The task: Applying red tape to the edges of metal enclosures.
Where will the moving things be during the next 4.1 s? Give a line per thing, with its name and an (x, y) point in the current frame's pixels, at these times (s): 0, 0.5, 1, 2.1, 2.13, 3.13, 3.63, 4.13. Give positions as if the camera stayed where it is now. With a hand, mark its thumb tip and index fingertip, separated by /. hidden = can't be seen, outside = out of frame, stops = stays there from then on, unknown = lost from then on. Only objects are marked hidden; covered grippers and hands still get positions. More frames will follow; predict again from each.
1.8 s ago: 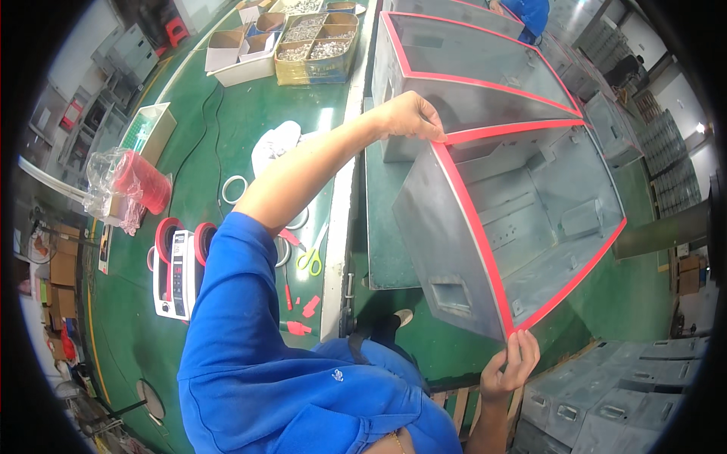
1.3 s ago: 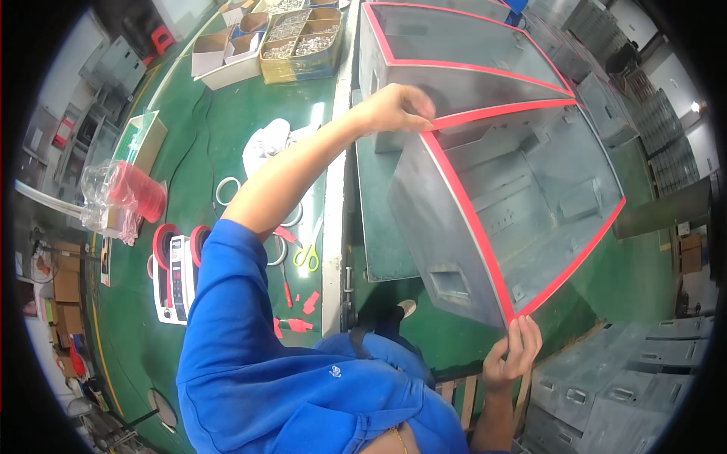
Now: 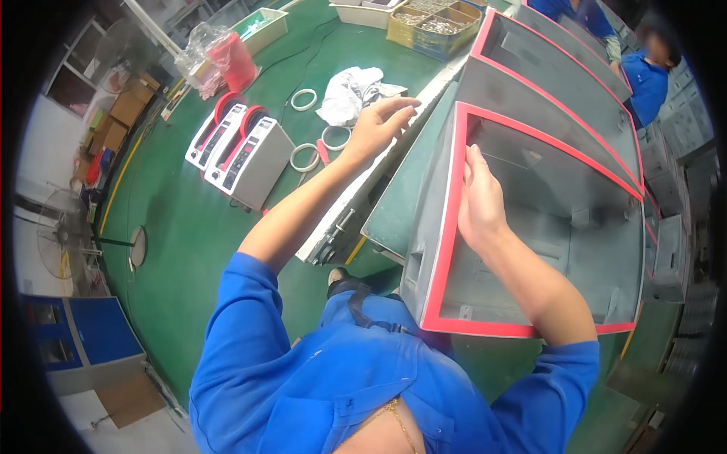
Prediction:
short red tape strip: hidden hidden hidden hidden hidden (221, 200) (221, 200) (293, 299)
left hand: (412, 111)/(419, 104) (427, 170)/(447, 157) (435, 199)/(461, 185) (433, 157)/(464, 136) (430, 174)/(463, 153) (233, 213)/(226, 205) (237, 209)/(234, 213) (304, 297)/(301, 295)
right hand: (477, 146)/(451, 140) (473, 143)/(448, 140) (478, 141)/(451, 140) (552, 224)/(521, 201) (550, 224)/(522, 201) (382, 307)/(411, 247) (403, 266)/(446, 219) (415, 136)/(451, 102)

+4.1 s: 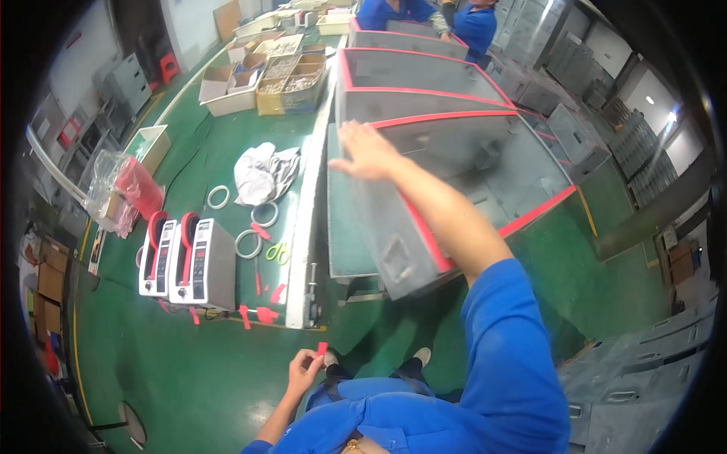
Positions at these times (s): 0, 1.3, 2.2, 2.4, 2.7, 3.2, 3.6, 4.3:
short red tape strip: (321, 350) (593, 167) (592, 135) (596, 122) (593, 111) (591, 115) (587, 115) (577, 115)
left hand: (321, 359)/(318, 359) (566, 210)/(564, 196) (556, 202)/(552, 192) (567, 204)/(561, 197) (576, 205)/(573, 204) (578, 215)/(577, 216) (571, 209)/(571, 211) (570, 203)/(569, 207)
right hand: (333, 168)/(344, 131) (558, 169)/(561, 165) (552, 166)/(553, 161) (556, 145)/(556, 141) (551, 123)/(549, 121) (535, 118)/(532, 118) (525, 111)/(521, 111) (511, 113)/(507, 112)

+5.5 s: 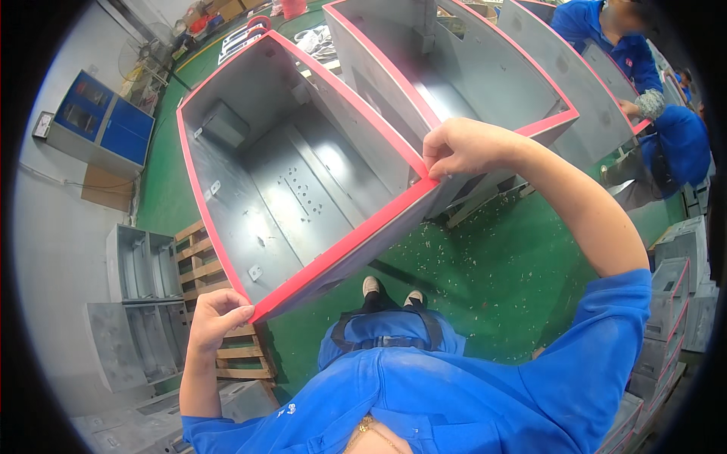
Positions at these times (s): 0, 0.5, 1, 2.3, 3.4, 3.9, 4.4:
short red tape strip: (345, 246) (345, 245) (344, 247) (338, 250) (326, 261) (326, 262) (307, 273)
left hand: (250, 310)/(249, 311) (250, 310)/(249, 311) (251, 311)/(247, 314) (251, 313)/(251, 311) (262, 305)/(264, 305) stops
right hand: (439, 173)/(439, 171) (438, 174)/(440, 171) (439, 175)/(440, 172) (457, 193)/(441, 171) (462, 188)/(443, 166) (462, 188)/(443, 167) unknown

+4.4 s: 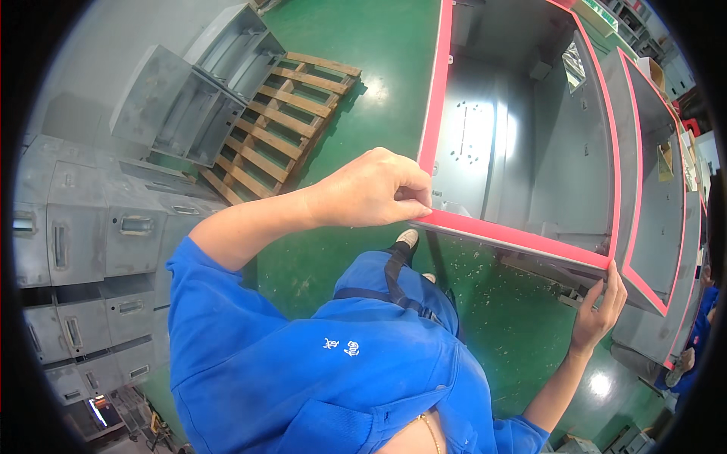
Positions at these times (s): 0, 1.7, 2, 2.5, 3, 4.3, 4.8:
short red tape strip: (516, 237) (524, 251) (524, 251) (531, 249) (527, 241) (538, 242) (537, 242)
left hand: (420, 210)/(417, 208) (394, 232)/(420, 230) (392, 230)/(419, 232) (403, 221)/(423, 222) (401, 223)/(421, 220) (385, 228)/(411, 212) (382, 226)/(408, 208)

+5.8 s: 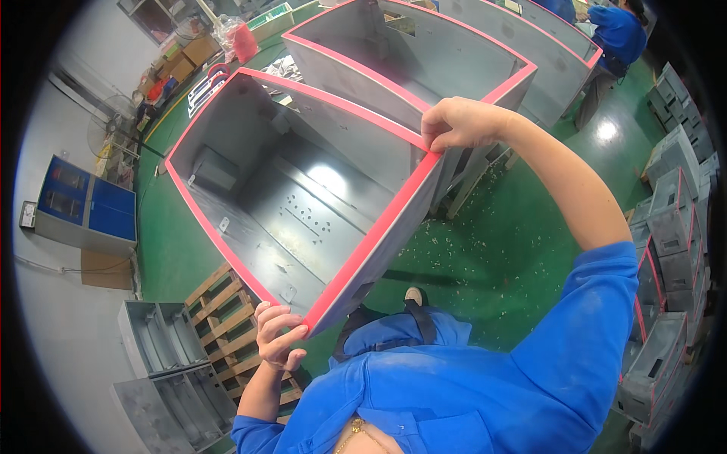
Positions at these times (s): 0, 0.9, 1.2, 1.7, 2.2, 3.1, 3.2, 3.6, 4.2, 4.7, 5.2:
short red tape strip: (374, 236) (375, 236) (378, 235) (364, 242) (328, 265) (331, 265) (325, 267) (353, 267) (342, 267) stops
right hand: (438, 148)/(436, 144) (437, 148)/(436, 142) (447, 121)/(447, 115) (464, 157)/(443, 143) (468, 155)/(446, 140) (453, 162)/(443, 157) (454, 164)/(446, 158) (473, 228)/(471, 239) (440, 152)/(452, 144) (475, 155)/(473, 150) (492, 140)/(490, 124)

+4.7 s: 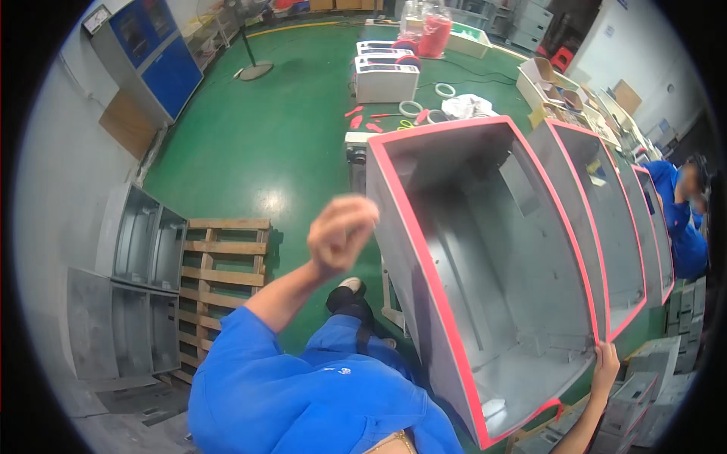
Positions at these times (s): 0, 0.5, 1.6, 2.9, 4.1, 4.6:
scissors with yellow-green handles: (409, 125) (409, 125) hidden (597, 343) (591, 345) (602, 357)
left hand: (366, 221)/(374, 214) (389, 137)/(391, 132) (404, 82)/(404, 78) (600, 334)/(601, 334) (605, 328)/(602, 329) (605, 326)/(603, 329)
right hand: (599, 352)/(601, 349) (615, 354)/(618, 343) (608, 335)/(610, 332) (597, 343)/(595, 341) (596, 352)/(591, 340) (591, 369)/(598, 354)

